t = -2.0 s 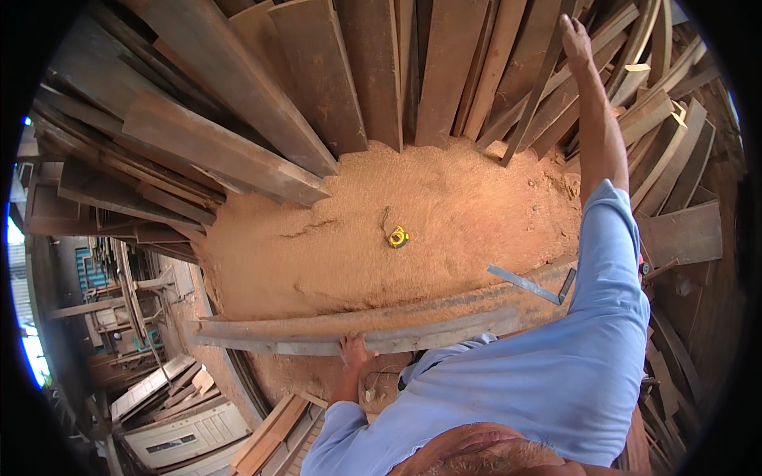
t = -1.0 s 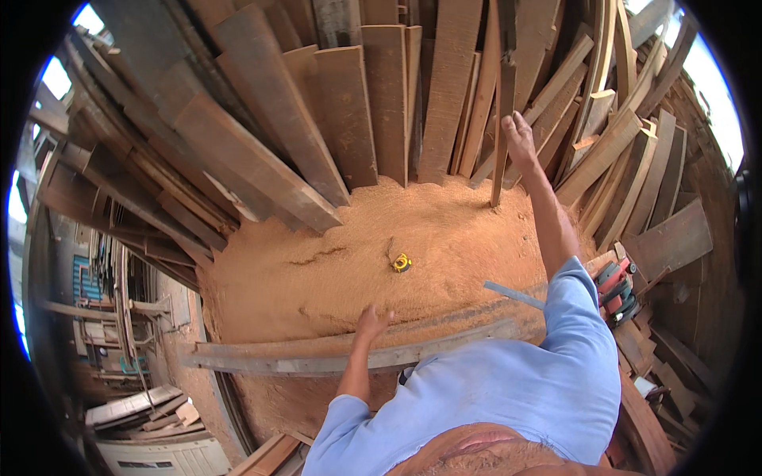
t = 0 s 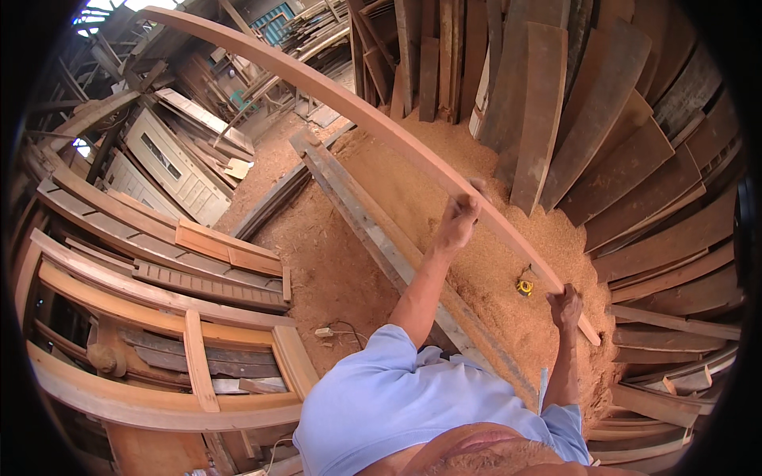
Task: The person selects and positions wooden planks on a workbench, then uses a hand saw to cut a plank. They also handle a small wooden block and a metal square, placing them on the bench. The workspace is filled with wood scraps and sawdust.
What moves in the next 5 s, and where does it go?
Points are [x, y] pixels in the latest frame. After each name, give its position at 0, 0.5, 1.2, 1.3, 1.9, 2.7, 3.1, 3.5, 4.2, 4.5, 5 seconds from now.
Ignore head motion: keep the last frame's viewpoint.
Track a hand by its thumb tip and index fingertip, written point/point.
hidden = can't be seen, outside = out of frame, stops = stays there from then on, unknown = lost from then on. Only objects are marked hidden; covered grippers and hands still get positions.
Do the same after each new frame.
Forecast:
long thin reddish wooden strip: [429, 162] [425, 174] [426, 209] [434, 230] [487, 234] [724, 274] [729, 292] [615, 305] stops
long wide planed wooden plank: [399, 262] [399, 262] [399, 262] [399, 262] [399, 262] [399, 262] [399, 262] [399, 262] [396, 243] [381, 229] [375, 217]
left hand: [476, 199]/[479, 188] [472, 213]/[472, 203] [402, 179]/[403, 181] [394, 189]/[390, 185] [350, 137]/[400, 104] [450, 332]/[453, 307] [436, 340]/[446, 313] [436, 346]/[443, 324] [453, 342]/[474, 325] [474, 337]/[496, 310] [449, 297]/[465, 288]
right hand: [548, 298]/[560, 290] [549, 301]/[560, 295] [544, 313]/[553, 304] [539, 312]/[547, 305] [551, 300]/[562, 300] [691, 284]/[689, 294] [701, 298]/[698, 318] [630, 332]/[627, 330] [478, 365]/[495, 344] [485, 351]/[510, 339] [490, 351]/[512, 342]

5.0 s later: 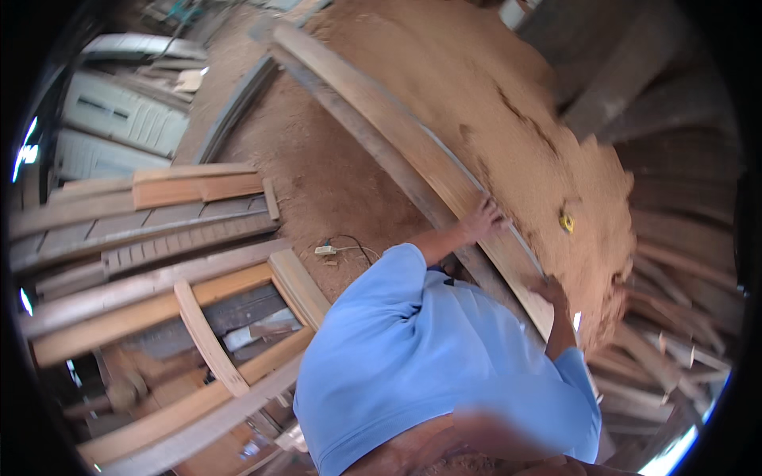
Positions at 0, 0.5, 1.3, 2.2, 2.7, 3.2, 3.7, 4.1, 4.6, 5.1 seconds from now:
long wide planed wooden plank: [435, 169] [495, 216] [487, 212] [452, 208] [433, 202] [439, 204] [462, 195] [469, 210] [486, 229] [468, 235]
left hand: [490, 229]/[507, 220] [463, 226]/[503, 206] [460, 225]/[497, 202] [441, 235]/[415, 211] [433, 205]/[426, 206] [442, 210]/[433, 212] [469, 194]/[448, 190] [458, 198]/[439, 190] [493, 219]/[454, 217] [472, 231]/[452, 224]
right hand: [530, 288]/[547, 275] [530, 296]/[547, 295] [547, 345]/[564, 350] [558, 337]/[557, 343] [545, 349]/[544, 355] [540, 341]/[550, 343] [559, 326]/[558, 332] [559, 328]/[558, 332] [555, 345]/[547, 351] [546, 347]/[541, 346]

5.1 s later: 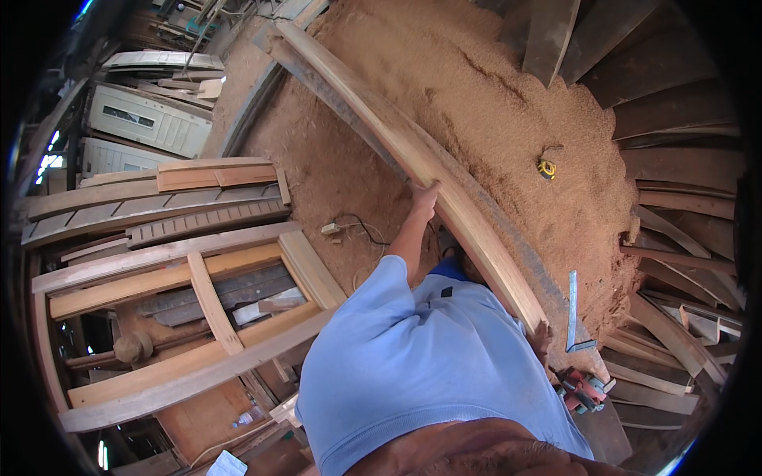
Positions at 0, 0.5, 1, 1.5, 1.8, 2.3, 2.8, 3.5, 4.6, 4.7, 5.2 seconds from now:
long wide planed wooden plank: [423, 173] [423, 174] [421, 114] [325, 200] [355, 216] [366, 245] [372, 263] [388, 281] [343, 288] [346, 281] [348, 222]
left hand: [441, 180]/[426, 178] [427, 190]/[427, 181] [378, 138]/[413, 100] [317, 115]/[337, 96] [299, 88]/[318, 71] [283, 102]/[299, 83] [285, 120]/[306, 98] [274, 121]/[307, 95] [272, 134]/[308, 107] [272, 131]/[311, 101] [320, 144]/[349, 114]
right hand: [542, 322]/[539, 322] [566, 334]/[562, 330] [672, 376]/[674, 352] [677, 431]/[673, 433] unknown

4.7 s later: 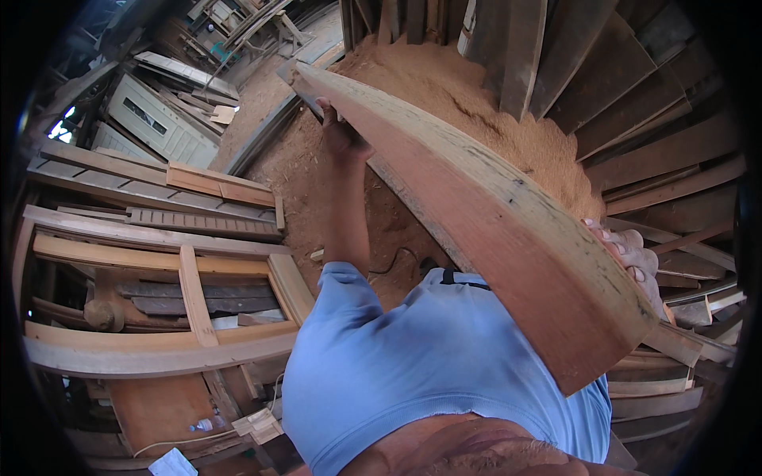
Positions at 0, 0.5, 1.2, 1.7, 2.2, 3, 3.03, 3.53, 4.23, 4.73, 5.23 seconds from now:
long wide planed wooden plank: [375, 125] [373, 120] [396, 188] [392, 190] [368, 177] [330, 180] [328, 178] [336, 160] [335, 135] [342, 136] [338, 142]
left hand: [316, 101]/[346, 88] [345, 118]/[368, 105] [433, 232]/[416, 234] [424, 220]/[400, 217] [388, 209]/[365, 212] [331, 257]/[312, 255] [330, 256]/[311, 255] [337, 257]/[322, 258] [338, 162]/[320, 165] [336, 175]/[329, 171] [322, 181]/[320, 185]
right hand: [617, 311]/[638, 271] [657, 280]/[651, 210] [512, 333]/[511, 342] [478, 318]/[477, 322] [415, 284]/[410, 294] [464, 223]/[470, 227] [463, 224]/[471, 228] [429, 219]/[440, 220] [420, 171]/[429, 176] [401, 148]/[412, 153] [418, 158]/[422, 161]

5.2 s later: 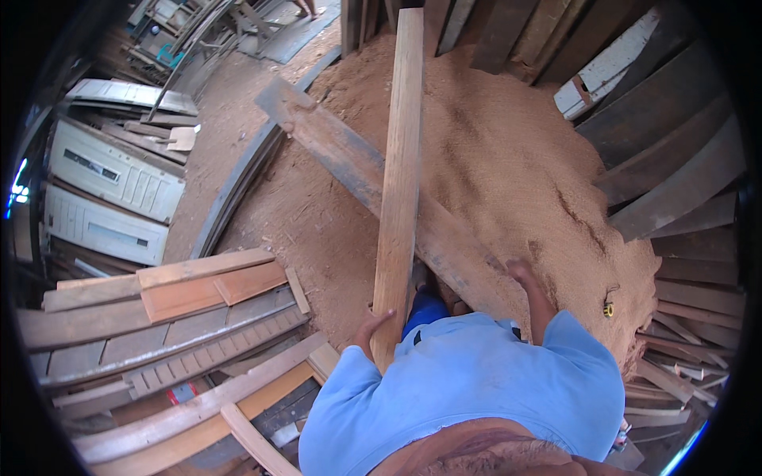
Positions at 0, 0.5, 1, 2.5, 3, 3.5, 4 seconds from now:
long wide planed wooden plank: [396, 238] [417, 207] [417, 200] [505, 250] [506, 323] [495, 315] [500, 305]
left hand: [394, 311]/[384, 305] [392, 320]/[388, 307] [396, 279]/[387, 279] [379, 267]/[380, 254] [403, 276]/[404, 261] [415, 250]/[428, 233] [440, 237]/[446, 231]
right hand: [509, 263]/[511, 266] [472, 190]/[479, 194] [436, 140]/[438, 148] [554, 252]/[546, 233] [544, 343]/[538, 325] [533, 356]/[526, 337] [530, 336]/[520, 341]

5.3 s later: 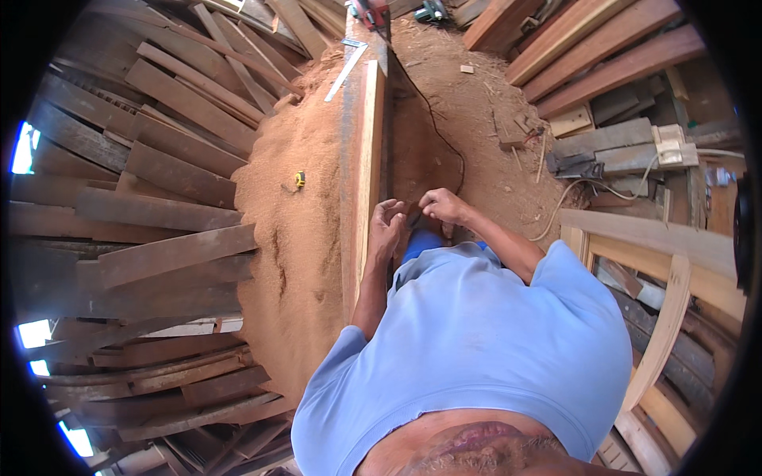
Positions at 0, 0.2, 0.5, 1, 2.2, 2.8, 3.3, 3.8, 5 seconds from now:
long wide planed wooden plank: [361, 256] [368, 228] [370, 199] [360, 222] [369, 202] [382, 183] [369, 185] stops
wooden block marking gauge with stem: [514, 138] [514, 138] [514, 138] [514, 138] [498, 119] [452, 79] [420, 175] [394, 187] [428, 270]
left hand: [399, 215]/[393, 201] [373, 185]/[359, 176] [375, 131]/[352, 119] [370, 110]/[345, 103] [367, 113]/[345, 103] [380, 86]/[356, 78] [414, 165]/[417, 157] [370, 180]/[378, 176] [399, 271]/[396, 258]
right hand: [426, 209]/[421, 208] [444, 186]/[440, 187] [488, 155]/[487, 161] [524, 142]/[526, 143] [498, 114]/[498, 114] [457, 72]/[458, 74] [397, 107]/[399, 120] [425, 155]/[400, 155] [424, 279]/[420, 246]

